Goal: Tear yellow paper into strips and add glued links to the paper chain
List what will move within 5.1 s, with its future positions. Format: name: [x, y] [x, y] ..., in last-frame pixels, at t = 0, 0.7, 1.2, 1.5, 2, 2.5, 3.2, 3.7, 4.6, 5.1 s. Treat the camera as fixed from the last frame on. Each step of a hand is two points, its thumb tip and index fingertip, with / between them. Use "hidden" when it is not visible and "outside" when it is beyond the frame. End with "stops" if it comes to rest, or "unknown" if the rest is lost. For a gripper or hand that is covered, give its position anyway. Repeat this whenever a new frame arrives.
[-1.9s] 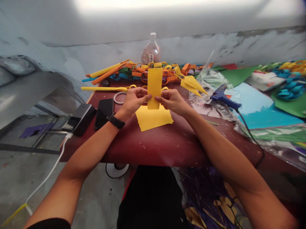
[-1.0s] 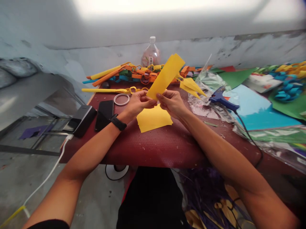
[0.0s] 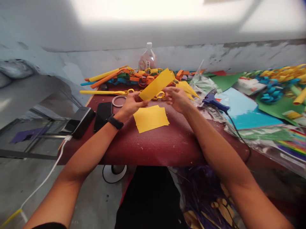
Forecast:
yellow paper strip: [157, 85] [157, 91] [155, 94] [156, 97] [156, 97] [152, 103] [151, 98] stops
left hand: [152, 103]/[147, 98] [152, 106]/[151, 92] [150, 100]/[149, 95] [148, 99]/[148, 96] [149, 100]/[148, 95] [152, 101]/[152, 96] [153, 97]/[152, 91] [152, 97]/[151, 91] stops
right hand: [163, 88]/[166, 92] [168, 87]/[176, 90] [165, 87]/[169, 92] [167, 90]/[168, 93] [164, 89]/[168, 92] [160, 92]/[164, 96] [147, 102]/[154, 105] [153, 93]/[157, 101] [163, 83]/[164, 97] [155, 93]/[159, 101]

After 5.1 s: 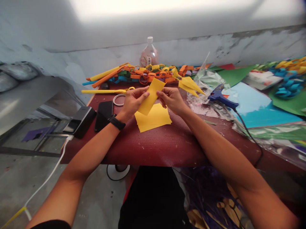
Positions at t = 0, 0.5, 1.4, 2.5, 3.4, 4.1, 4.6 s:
yellow paper strip: [151, 96] [150, 95] [148, 91] [154, 82] [160, 86] [157, 89] [156, 90]
left hand: [151, 93]/[151, 88] [151, 94]/[150, 88] [147, 90]/[144, 84] [153, 96]/[149, 85] [154, 101]/[153, 88] [153, 99]/[150, 88] [153, 98]/[151, 88]
right hand: [156, 90]/[161, 99] [154, 94]/[159, 100] [148, 98]/[154, 103] [148, 99]/[157, 102] [168, 78]/[175, 85] [170, 76]/[172, 91] [161, 86]/[165, 96]

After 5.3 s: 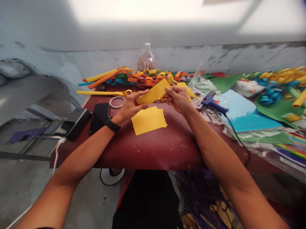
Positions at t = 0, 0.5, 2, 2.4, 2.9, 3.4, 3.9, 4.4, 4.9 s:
yellow paper strip: [154, 93] [154, 100] [152, 104] [152, 105] [152, 105] [155, 94] [156, 93] [158, 91] [154, 91]
left hand: [149, 107]/[150, 91] [144, 101]/[148, 96] [147, 102]/[148, 98] [148, 101]/[148, 100] [147, 104]/[148, 101] [148, 100]/[145, 95] [148, 98]/[144, 95] [153, 107]/[149, 99] [150, 104]/[145, 97]
right hand: [166, 88]/[168, 95] [162, 91]/[164, 93] [157, 99]/[158, 99] [156, 101]/[158, 100] [156, 99]/[158, 98] [142, 107]/[146, 106] [145, 108]/[147, 106] [146, 104]/[150, 105] [167, 84]/[170, 91]

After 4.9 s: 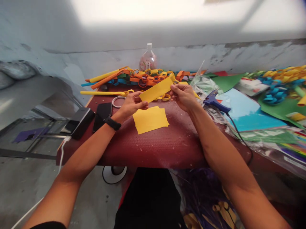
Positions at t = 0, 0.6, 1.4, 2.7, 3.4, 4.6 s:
yellow paper strip: [156, 91] [155, 94] [155, 97] [158, 97] [158, 98] [158, 92]
left hand: [152, 103]/[147, 97] [152, 102]/[147, 97] [152, 96]/[152, 102] [156, 103]/[154, 104] [158, 105]/[154, 105] [156, 104]/[151, 104]
right hand: [169, 84]/[172, 90] [156, 97]/[159, 99] [153, 106]/[155, 104] [155, 96]/[160, 100] [155, 95]/[160, 100] [152, 98]/[159, 105]

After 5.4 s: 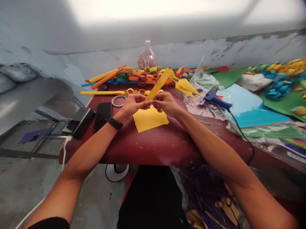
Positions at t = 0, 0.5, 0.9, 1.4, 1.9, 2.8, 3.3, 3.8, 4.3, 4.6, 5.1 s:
yellow paper strip: [158, 86] [159, 94] [156, 99] [154, 99] [153, 98] [153, 100] [152, 102] [153, 102] [152, 102] [152, 102] [155, 101]
left hand: [155, 103]/[149, 102] [152, 108]/[148, 104] [148, 102]/[145, 103] [150, 100]/[143, 103] [144, 100]/[141, 101] [148, 104]/[147, 101] [150, 103]/[150, 103] [146, 103]/[149, 104] [150, 105]/[149, 107] [148, 105]/[147, 106] [145, 104]/[144, 106]
right hand: [147, 102]/[153, 105] [172, 78]/[178, 84] [159, 95]/[161, 93] [160, 97]/[160, 94] [155, 100]/[154, 96] [157, 104]/[155, 101] [154, 103]/[155, 105] [156, 102]/[157, 104] [153, 103]/[154, 107] [155, 103]/[158, 105] [162, 101]/[164, 100]

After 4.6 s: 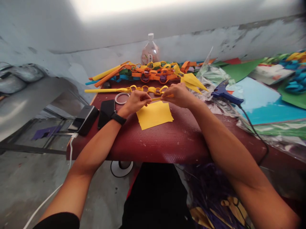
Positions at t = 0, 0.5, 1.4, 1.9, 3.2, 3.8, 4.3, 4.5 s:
yellow paper strip: [156, 99] [158, 97] [161, 96] [162, 89] [167, 83] [164, 81] [163, 88] [162, 92]
left hand: [152, 101]/[151, 103] [149, 101]/[147, 103] [158, 100]/[154, 102] [160, 96]/[153, 99] [158, 99]/[152, 102] [160, 98]/[153, 100] [158, 99]/[153, 102] [154, 102]/[152, 105]
right hand: [159, 99]/[162, 101] [166, 97]/[169, 96] [161, 95]/[170, 87] [154, 93]/[158, 95] [152, 94]/[157, 97] [153, 91]/[158, 97] [161, 81]/[167, 90] [187, 65]/[189, 75]

